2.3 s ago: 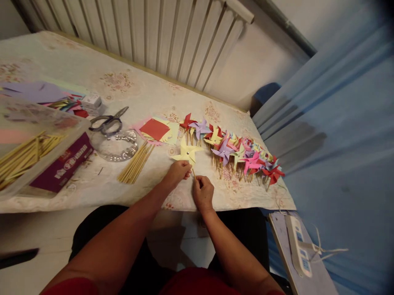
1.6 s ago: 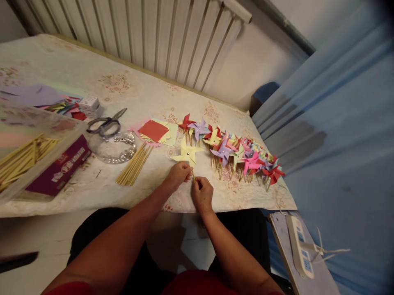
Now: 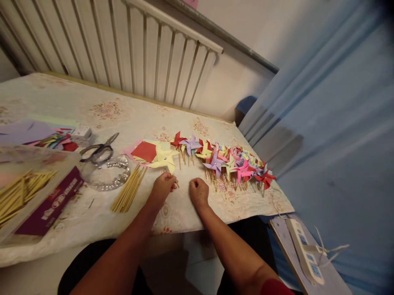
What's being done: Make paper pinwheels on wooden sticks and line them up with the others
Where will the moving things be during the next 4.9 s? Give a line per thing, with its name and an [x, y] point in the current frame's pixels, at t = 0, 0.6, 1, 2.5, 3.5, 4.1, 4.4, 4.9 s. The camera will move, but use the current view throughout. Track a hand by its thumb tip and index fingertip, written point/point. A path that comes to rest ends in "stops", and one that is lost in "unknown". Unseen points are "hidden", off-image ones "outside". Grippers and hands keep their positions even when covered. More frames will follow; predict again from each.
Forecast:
yellow paper pinwheel on a stick: [165, 159] [166, 157] [171, 159] [185, 143] [182, 144] [180, 144] [184, 144] [184, 144]
right hand: [194, 182]/[191, 185] [188, 180]/[186, 183] [181, 188]/[179, 191] [187, 167]/[185, 169] stops

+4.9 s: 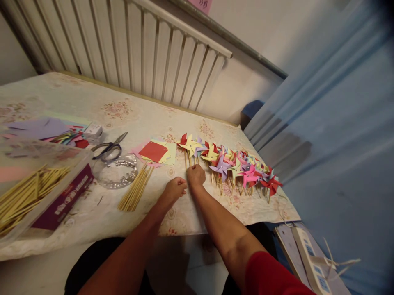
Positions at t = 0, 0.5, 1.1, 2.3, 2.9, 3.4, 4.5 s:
red paper square: [153, 152] [153, 152] [153, 152] [151, 153] [153, 150] [167, 156] [183, 185]
left hand: [187, 185]/[186, 185] [185, 186]/[186, 186] [178, 187]/[179, 186] [167, 185]/[168, 185] [167, 184]/[168, 184] [149, 165]/[159, 166] [177, 178]/[178, 179]
right hand: [193, 168]/[191, 169] [194, 169]/[192, 170] [197, 170]/[194, 171] [162, 158]/[155, 155] [162, 146]/[158, 147] [177, 152]/[176, 154] [190, 179]/[192, 183]

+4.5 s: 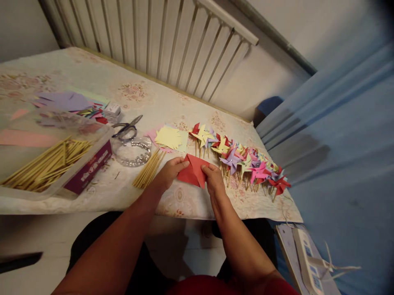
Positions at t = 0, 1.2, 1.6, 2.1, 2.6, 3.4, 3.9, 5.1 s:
red paper square: [194, 170] [192, 188] [192, 190] [192, 190] [192, 190] [192, 190] [192, 190] [189, 185]
left hand: [190, 163]/[189, 164] [178, 201]/[182, 192] [179, 206]/[181, 198] [177, 209]/[180, 203] [178, 211]/[181, 198] [179, 211]/[183, 200] [183, 207]/[187, 194] [198, 194]/[196, 181]
right hand: [201, 166]/[202, 170] [209, 199]/[202, 190] [205, 200]/[198, 195] [208, 202]/[201, 203] [211, 204]/[201, 197] [212, 204]/[204, 204] [211, 203]/[201, 199] [202, 186]/[198, 178]

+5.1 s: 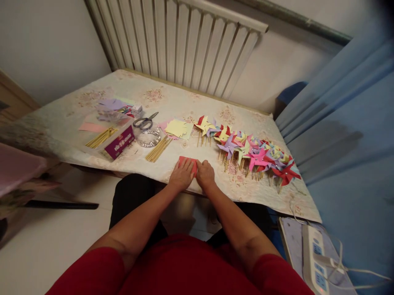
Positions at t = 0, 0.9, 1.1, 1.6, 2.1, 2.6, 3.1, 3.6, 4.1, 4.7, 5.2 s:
left hand: [193, 172]/[193, 162] [194, 172]/[193, 162] [194, 172]/[193, 163] [193, 172]/[190, 161] [191, 169]/[188, 159] [183, 164]/[181, 155] [179, 169]/[181, 159] [180, 165]/[181, 155] [191, 168]/[191, 158] stops
right hand: [198, 167]/[196, 161] [198, 167]/[196, 161] [199, 166]/[198, 162] [195, 170]/[192, 164] [195, 170]/[192, 164] [196, 171]/[192, 164] [196, 170]/[192, 164] [197, 170]/[192, 164] [196, 169]/[194, 161] [199, 173]/[194, 164] [198, 177]/[192, 169]

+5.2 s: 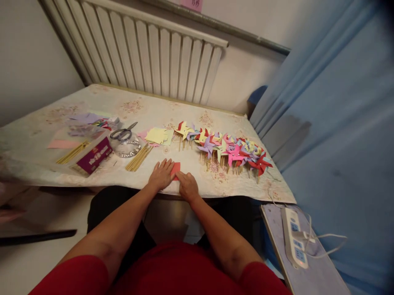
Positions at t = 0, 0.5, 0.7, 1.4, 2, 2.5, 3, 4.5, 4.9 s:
right hand: [182, 181]/[176, 173] [179, 184]/[175, 178] [180, 184]/[175, 178] [181, 186]/[176, 181] [181, 187]/[177, 180] [181, 187]/[177, 181] [180, 187]/[175, 178] [185, 180]/[178, 171] [179, 173]/[176, 167]

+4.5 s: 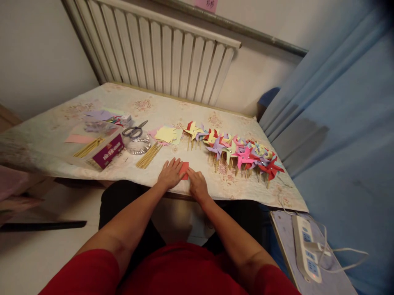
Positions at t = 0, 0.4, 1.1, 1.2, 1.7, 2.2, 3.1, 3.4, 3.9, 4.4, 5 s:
left hand: [185, 173]/[183, 162] [184, 173]/[183, 163] [184, 173]/[183, 163] [183, 172]/[181, 162] [170, 167]/[168, 158] [175, 172]/[175, 163] [167, 175]/[170, 165] [164, 175]/[166, 166] [162, 176]/[164, 170] stops
right hand: [193, 179]/[187, 170] [187, 173]/[185, 166] [186, 174]/[181, 167] [186, 173]/[182, 167] [187, 174]/[183, 167] [187, 174]/[183, 167] [192, 173]/[188, 165] [195, 174]/[191, 168] [184, 182]/[184, 176] [184, 180]/[182, 178] [185, 179]/[182, 176]

